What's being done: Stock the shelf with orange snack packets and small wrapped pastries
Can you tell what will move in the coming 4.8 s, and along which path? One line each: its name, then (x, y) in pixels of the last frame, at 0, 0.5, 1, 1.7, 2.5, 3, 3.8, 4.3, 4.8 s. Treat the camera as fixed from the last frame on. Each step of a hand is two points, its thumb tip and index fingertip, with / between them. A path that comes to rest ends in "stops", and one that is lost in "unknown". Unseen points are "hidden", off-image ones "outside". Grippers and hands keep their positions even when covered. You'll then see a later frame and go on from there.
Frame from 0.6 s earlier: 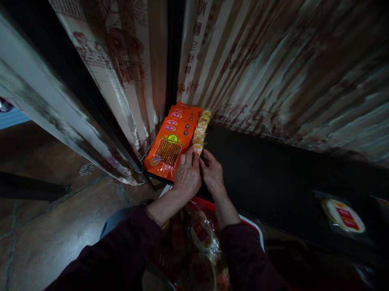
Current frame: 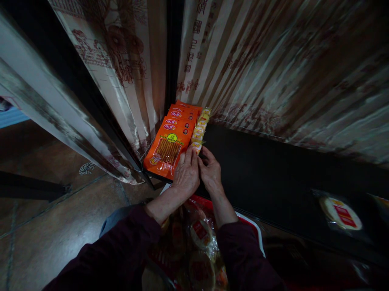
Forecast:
small yellow wrapped pastry: (196, 148) (195, 148) (193, 155) stops
round white cake in clear wrapper: (201, 232) (201, 232) (201, 232) (201, 232) (212, 222) stops
round white cake in clear wrapper: (201, 271) (201, 271) (201, 271) (201, 271) (215, 240) (219, 243) (220, 237) stops
left hand: (193, 167)/(197, 151) (196, 171)/(200, 157) (205, 206)/(214, 197) (180, 290)/(192, 241) (194, 231)/(198, 215) (188, 220)/(189, 208) (171, 238)/(174, 235) (169, 240)/(178, 237) (170, 240)/(175, 241)
right hand: (197, 157)/(201, 147) (201, 167)/(205, 156) (208, 197)/(203, 183) (232, 285)/(228, 254) (222, 247)/(219, 235) (229, 246)/(229, 229) (213, 267)/(209, 264) (226, 254)/(222, 245) (225, 255)/(219, 251)

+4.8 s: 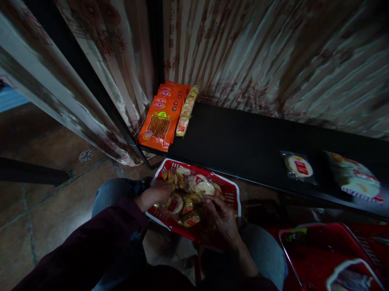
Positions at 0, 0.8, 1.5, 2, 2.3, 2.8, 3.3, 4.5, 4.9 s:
small yellow wrapped pastry: (194, 198) (201, 193) (196, 191) (199, 194) (201, 193) (205, 196) (203, 192) (202, 190) (201, 184)
left hand: (166, 199)/(169, 199) (196, 192)/(198, 186) (192, 187)/(200, 175) (198, 187)/(207, 178) (197, 186)/(200, 178) (206, 186)/(206, 178) (206, 187)/(208, 174) (201, 183)/(204, 175) (198, 176)/(199, 171)
right hand: (207, 201)/(203, 200) (209, 195)/(207, 190) (204, 204)/(201, 202) (203, 200)/(203, 191) (204, 200)/(205, 193) (205, 199)/(204, 193) (206, 201)/(208, 191) (205, 198)/(206, 188) (204, 194)/(207, 183)

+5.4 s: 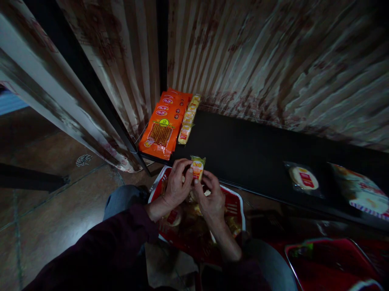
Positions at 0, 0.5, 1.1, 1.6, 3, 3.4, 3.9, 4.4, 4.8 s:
small yellow wrapped pastry: (196, 169) (190, 150) (185, 142) (184, 140) (185, 138) (185, 138) (184, 137) (184, 133) (184, 132)
left hand: (191, 170)/(194, 165) (183, 155)/(187, 148) (177, 151)/(184, 141) (177, 150)/(183, 139) (181, 148)/(182, 138) (182, 149)/(181, 138) (182, 148)/(181, 138) (182, 151)/(182, 134) (183, 149)/(183, 134)
right hand: (197, 181)/(202, 173) (190, 159)/(194, 153) (185, 150)/(188, 145) (185, 148)/(187, 143) (185, 143)/(188, 134) (186, 142)/(190, 134) (185, 141)/(191, 133) (186, 124)/(197, 118) (186, 119)/(196, 115)

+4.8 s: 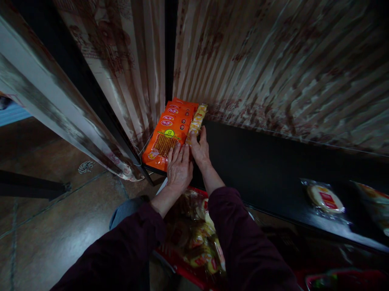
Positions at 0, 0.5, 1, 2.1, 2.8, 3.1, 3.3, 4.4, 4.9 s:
small yellow wrapped pastry: (189, 143) (190, 149) (187, 158) stops
small yellow wrapped pastry: hidden hidden hidden (201, 220) (198, 214) (198, 214) (199, 213) (202, 213) (202, 215)
left hand: (189, 162)/(189, 146) (192, 163)/(187, 145) (208, 204)/(212, 205) (200, 225)/(198, 220) (198, 206)/(198, 209) (196, 205)/(197, 208) (197, 205)/(198, 209) (201, 213)/(206, 209) (197, 220)/(206, 211)
right hand: (192, 131)/(202, 126) (207, 142)/(211, 136) (217, 212)/(218, 198) (207, 231)/(206, 218) (204, 228)/(204, 211) (206, 226)/(206, 212) (205, 226)/(206, 212) (202, 228)/(205, 212) (203, 228)/(206, 217)

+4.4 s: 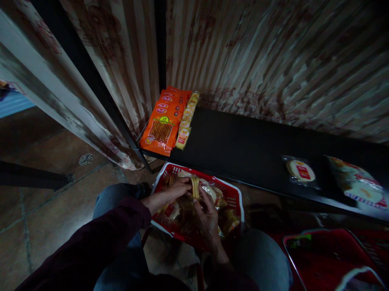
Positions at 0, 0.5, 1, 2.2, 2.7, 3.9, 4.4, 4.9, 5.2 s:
small yellow wrapped pastry: (196, 188) (195, 189) (193, 188) (200, 191) (202, 182) (193, 151) (185, 145) (184, 142) (183, 142)
left hand: (195, 188)/(199, 185) (191, 193)/(199, 186) (188, 193)/(196, 182) (202, 194)/(202, 189) (202, 184)/(201, 184) (185, 155)/(188, 151) (178, 149)/(179, 144) stops
right hand: (196, 200)/(198, 187) (197, 200)/(199, 191) (195, 199)/(194, 191) (206, 198)/(208, 186) (202, 191)/(208, 180) (191, 159)/(196, 154) (183, 152)/(189, 145) (183, 150)/(189, 142) (184, 149)/(190, 138)

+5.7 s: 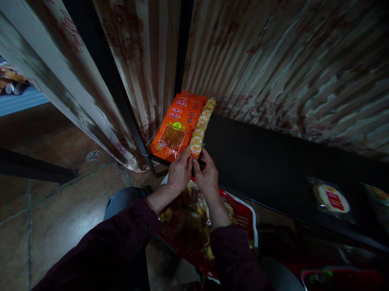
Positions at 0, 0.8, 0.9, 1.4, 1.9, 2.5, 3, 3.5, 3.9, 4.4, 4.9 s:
left hand: (190, 159)/(191, 147) (189, 157)/(190, 146) (189, 157)/(190, 146) (189, 157)/(191, 146) (189, 158)/(188, 146) (189, 159)/(190, 148) (190, 158)/(191, 148) (190, 158)/(190, 147) (189, 159)/(190, 149) (190, 160)/(192, 153) (190, 160)/(191, 156)

